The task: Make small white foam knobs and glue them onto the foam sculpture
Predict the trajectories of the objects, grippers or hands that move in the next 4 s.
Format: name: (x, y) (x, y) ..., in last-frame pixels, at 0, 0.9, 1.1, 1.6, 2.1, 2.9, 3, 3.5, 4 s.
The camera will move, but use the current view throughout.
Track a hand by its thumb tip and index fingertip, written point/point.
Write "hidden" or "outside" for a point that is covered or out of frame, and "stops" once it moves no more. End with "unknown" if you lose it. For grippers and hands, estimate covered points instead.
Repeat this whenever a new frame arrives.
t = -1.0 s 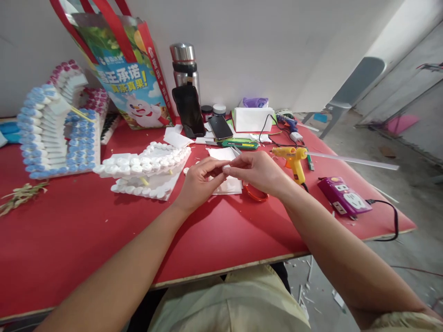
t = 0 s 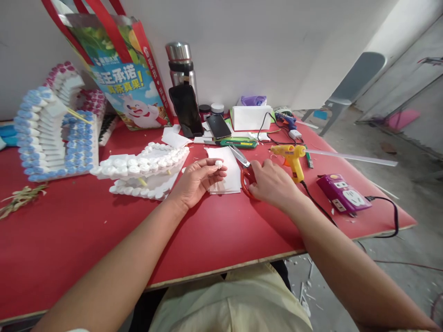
red and yellow handled scissors: (247, 171) (250, 168) (246, 167) (236, 172) (236, 173) (236, 172) (237, 172) (249, 160) (249, 160)
left hand: (219, 167)/(221, 164) (219, 168)/(222, 159) (220, 168)/(224, 159) (217, 165)/(214, 159) (218, 166)/(216, 161) (218, 164)/(217, 160) (218, 163)/(217, 159) (218, 163)/(218, 153) (220, 165)/(220, 156)
right hand: (254, 181)/(255, 171) (249, 179)/(245, 165) (238, 185)/(242, 163) (231, 189)/(235, 168) (229, 188)/(233, 167) (231, 182)/(232, 160) (232, 182)/(233, 160) (240, 168)/(246, 154) (241, 168)/(245, 156)

